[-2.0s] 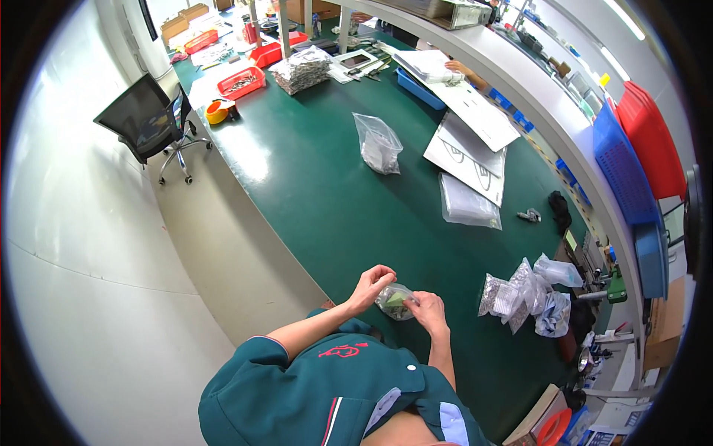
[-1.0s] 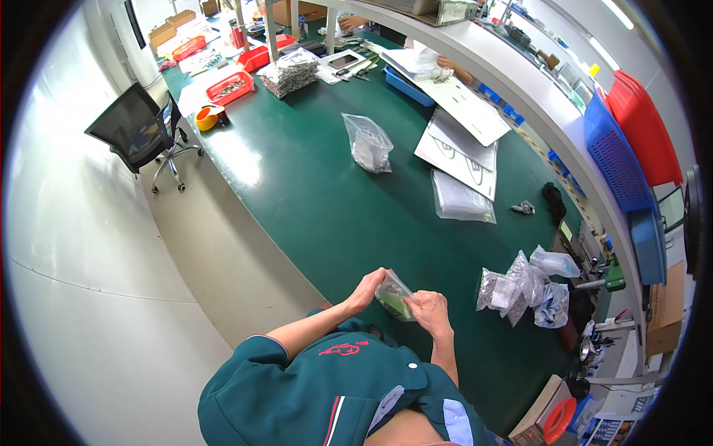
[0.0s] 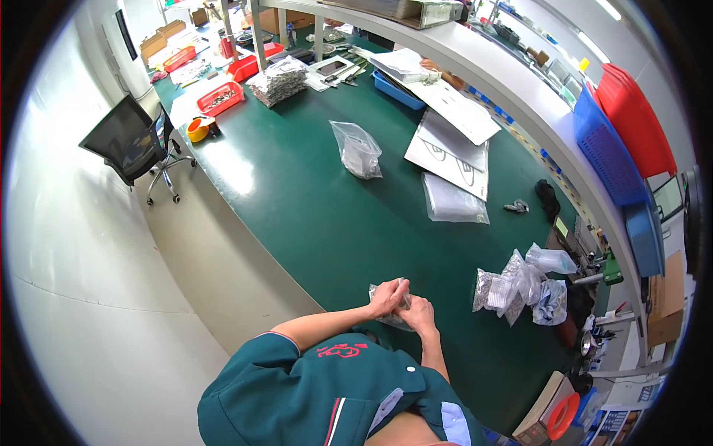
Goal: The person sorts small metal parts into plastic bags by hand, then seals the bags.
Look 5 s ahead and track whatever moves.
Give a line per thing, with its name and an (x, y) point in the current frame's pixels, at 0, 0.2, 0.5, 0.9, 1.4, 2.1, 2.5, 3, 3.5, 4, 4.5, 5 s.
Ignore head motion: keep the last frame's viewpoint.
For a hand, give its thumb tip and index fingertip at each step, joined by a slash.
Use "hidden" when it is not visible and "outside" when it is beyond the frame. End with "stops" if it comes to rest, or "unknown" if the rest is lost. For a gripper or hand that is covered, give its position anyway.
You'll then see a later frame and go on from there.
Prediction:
clear zip bag of metal parts with green note: (392, 310) (393, 311) (398, 307) (399, 310) (392, 308) (392, 307) (394, 308) (394, 307) (397, 305) (398, 296) stops
left hand: (406, 282)/(403, 291) (406, 280)/(402, 290) (400, 280)/(397, 289) (394, 292)/(388, 299) (403, 305)/(394, 314) (398, 305)/(398, 313) (398, 299)/(398, 307) (396, 295)/(398, 305) (391, 295)/(392, 307) (402, 304)/(400, 311) (402, 305)/(401, 310) (403, 278)/(397, 265)
right hand: (394, 306)/(403, 301) (394, 304)/(404, 300) (400, 303)/(407, 305) (410, 308)/(410, 309) (399, 314)/(400, 311) (397, 311)/(399, 315) (400, 303)/(401, 306) (400, 297)/(401, 303) (438, 292)/(409, 279) (416, 280)/(395, 277) (418, 281)/(401, 279) (404, 289)/(410, 292)

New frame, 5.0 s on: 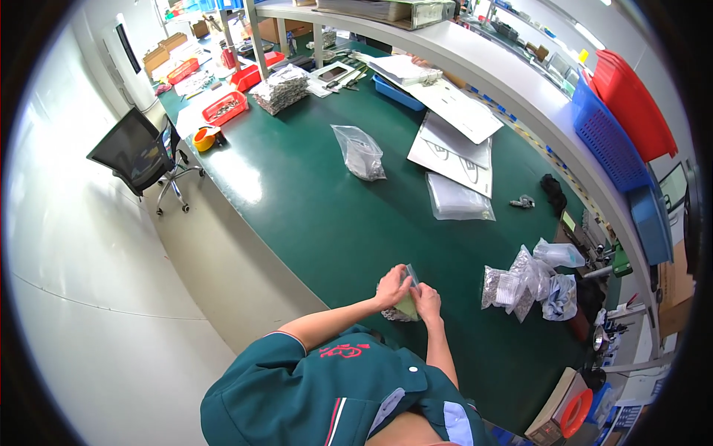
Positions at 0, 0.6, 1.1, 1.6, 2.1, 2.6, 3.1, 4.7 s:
left hand: (409, 277)/(403, 265) (407, 263)/(406, 267) (409, 263)/(409, 266) (409, 262)/(409, 265) (404, 260)/(405, 264) (405, 262)/(406, 267) (343, 251)/(343, 250) (299, 238)/(283, 231)
right hand: (410, 289)/(417, 292) (411, 271)/(415, 274) (412, 266)/(415, 269) (417, 277)/(420, 279) (428, 297)/(432, 298) (436, 304)/(440, 309) (435, 300)/(434, 304) unknown

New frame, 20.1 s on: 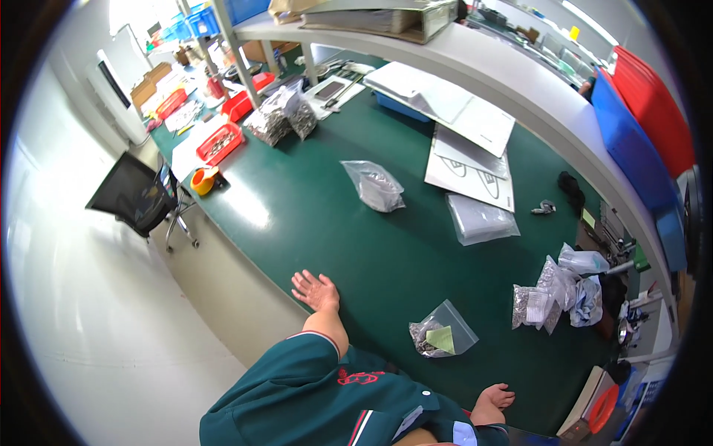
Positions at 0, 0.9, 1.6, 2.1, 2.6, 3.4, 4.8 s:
left hand: (321, 277)/(303, 271) (317, 276)/(301, 271) (311, 273)/(299, 268) (293, 251)/(291, 240) (302, 266)/(287, 262) (313, 273)/(298, 268) (317, 277)/(300, 272)

